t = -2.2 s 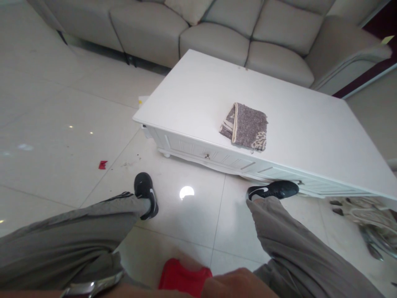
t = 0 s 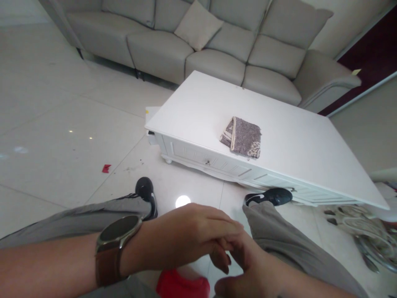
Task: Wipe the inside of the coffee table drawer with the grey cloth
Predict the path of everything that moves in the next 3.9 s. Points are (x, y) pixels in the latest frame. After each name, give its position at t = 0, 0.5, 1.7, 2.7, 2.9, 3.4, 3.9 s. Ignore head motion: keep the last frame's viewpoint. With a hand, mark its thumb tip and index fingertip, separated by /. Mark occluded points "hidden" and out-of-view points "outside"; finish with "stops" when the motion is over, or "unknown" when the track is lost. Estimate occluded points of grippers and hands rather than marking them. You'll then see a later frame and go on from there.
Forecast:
left hand: (227, 248)/(249, 244) (244, 268)/(255, 239) (238, 237)/(240, 255) (245, 266)/(266, 253) (249, 261)/(262, 231) (247, 260)/(259, 247) (238, 240)/(260, 230)
right hand: (214, 291)/(222, 264) (217, 294)/(230, 271) unknown

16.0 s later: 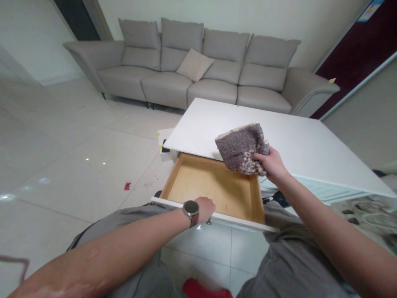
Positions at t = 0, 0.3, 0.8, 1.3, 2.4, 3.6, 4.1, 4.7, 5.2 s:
grey patterned cloth: (242, 150) (242, 164) (221, 176) hidden (193, 175) hidden hidden (188, 189) (191, 173)
white-fronted wooden drawer: (214, 190) (216, 191) (216, 191) (222, 185) (218, 189) (209, 186) (214, 189) stops
left hand: (208, 213)/(210, 214) (220, 194)/(225, 180) (221, 172)/(223, 169) unknown
right hand: (254, 155)/(254, 148) (244, 165)/(244, 160) (245, 164)/(239, 165) (231, 212)/(227, 207) (231, 234)/(226, 231) (224, 246)/(214, 238) (231, 234)/(227, 232) (233, 239)/(227, 234) (227, 238)/(224, 231)

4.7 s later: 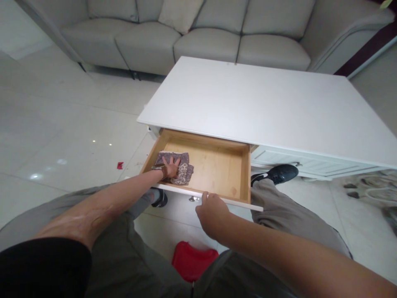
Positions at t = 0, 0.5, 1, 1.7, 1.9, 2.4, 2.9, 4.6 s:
grey patterned cloth: (174, 168) (178, 151) (192, 153) (230, 161) (230, 161) (224, 179) (176, 166) (154, 158)
white-fronted wooden drawer: (200, 168) (199, 166) (197, 165) (194, 162) (194, 162) (193, 164) (198, 167) (201, 169)
left hand: (177, 178)/(181, 161) (182, 159)/(183, 144) (197, 161)/(198, 146) (234, 168)/(238, 156) (232, 170)/(238, 158) (223, 191)/(232, 175) (173, 175)/(182, 158) (157, 169)/(162, 160)
right hand: (206, 220)/(203, 213) (202, 217)/(203, 210) (204, 211)/(203, 206) (201, 208)/(202, 206) (201, 208)/(202, 206) (200, 210)/(200, 207) (201, 210)/(199, 206) (200, 201)/(199, 205)

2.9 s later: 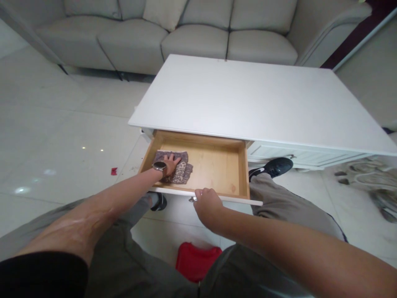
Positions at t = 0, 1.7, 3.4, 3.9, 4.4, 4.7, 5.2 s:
grey patterned cloth: (174, 167) (150, 161) hidden hidden (153, 150) stops
left hand: (171, 177)/(179, 159) (154, 172)/(159, 162) unknown
right hand: (203, 210)/(200, 206) (201, 201)/(200, 205) (199, 209)/(197, 206) stops

